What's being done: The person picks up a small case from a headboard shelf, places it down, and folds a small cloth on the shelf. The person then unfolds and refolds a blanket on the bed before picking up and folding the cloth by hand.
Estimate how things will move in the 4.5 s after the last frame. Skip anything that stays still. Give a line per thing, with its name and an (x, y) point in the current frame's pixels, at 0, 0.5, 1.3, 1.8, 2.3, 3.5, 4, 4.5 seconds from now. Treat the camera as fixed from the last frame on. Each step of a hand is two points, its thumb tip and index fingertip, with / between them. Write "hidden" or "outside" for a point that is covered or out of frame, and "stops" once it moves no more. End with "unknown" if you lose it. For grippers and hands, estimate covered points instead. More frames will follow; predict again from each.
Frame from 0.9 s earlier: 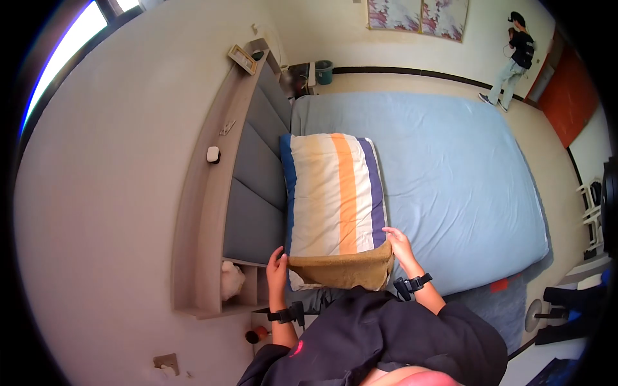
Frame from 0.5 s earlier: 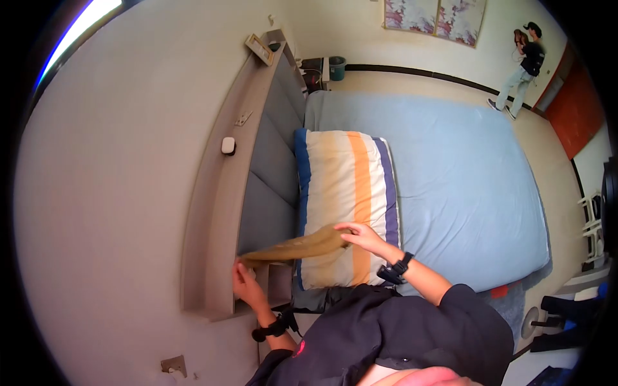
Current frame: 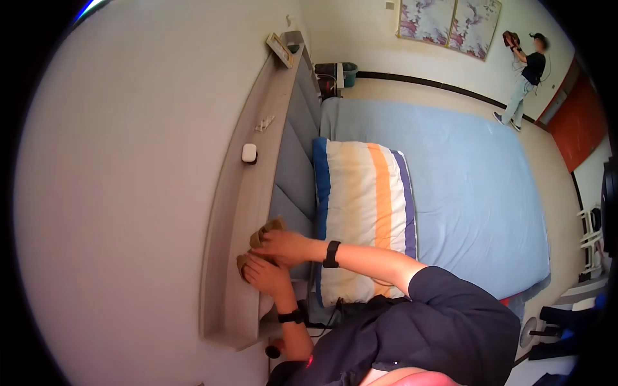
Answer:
brown cloth: (259, 243) (261, 213) (367, 280) (355, 265) (361, 261) (416, 300) (409, 309) (387, 304)
left hand: (272, 256)/(248, 252) (271, 228)/(255, 220) (314, 278)/(312, 271) (261, 288)/(255, 271) (351, 254)/(361, 238) (409, 276)/(408, 260) (402, 296)/(398, 277) (365, 315)/(364, 297)
right hand: (274, 258)/(255, 249) (269, 226)/(257, 215) (409, 266)/(406, 264) (423, 294)/(430, 283) (414, 294)/(413, 277) (420, 284)/(417, 274) (410, 288)/(405, 282) (395, 292)/(393, 289)

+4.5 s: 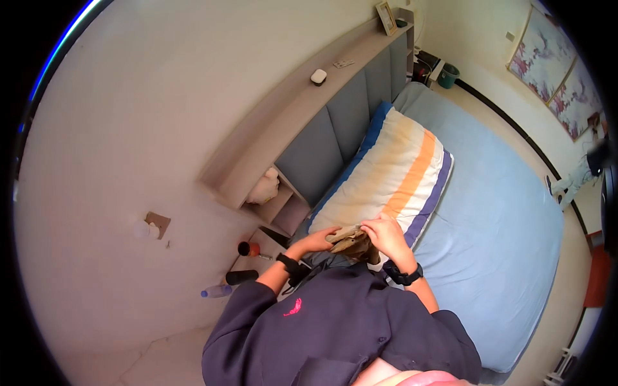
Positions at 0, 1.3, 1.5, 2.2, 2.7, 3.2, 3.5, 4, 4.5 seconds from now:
brown cloth: (353, 244) (329, 188) (297, 105) (266, 165) (320, 172) (359, 199) (351, 203) (302, 209) (298, 225)
left hand: (331, 245)/(341, 232) (310, 156)/(317, 150) (270, 97)/(275, 83) (239, 182)/(251, 173) (308, 228)/(312, 201) (339, 186)/(347, 175) (343, 199)/(351, 189) (263, 192)/(284, 183) (285, 196)/(296, 186)
right hand: (364, 229)/(364, 226) (356, 171)/(359, 164) (338, 112)/(325, 94) (293, 173)/(292, 169) (321, 180)/(316, 179) (383, 192)/(381, 175) (370, 194)/(366, 174) (336, 186)/(326, 176) (319, 221)/(315, 205)

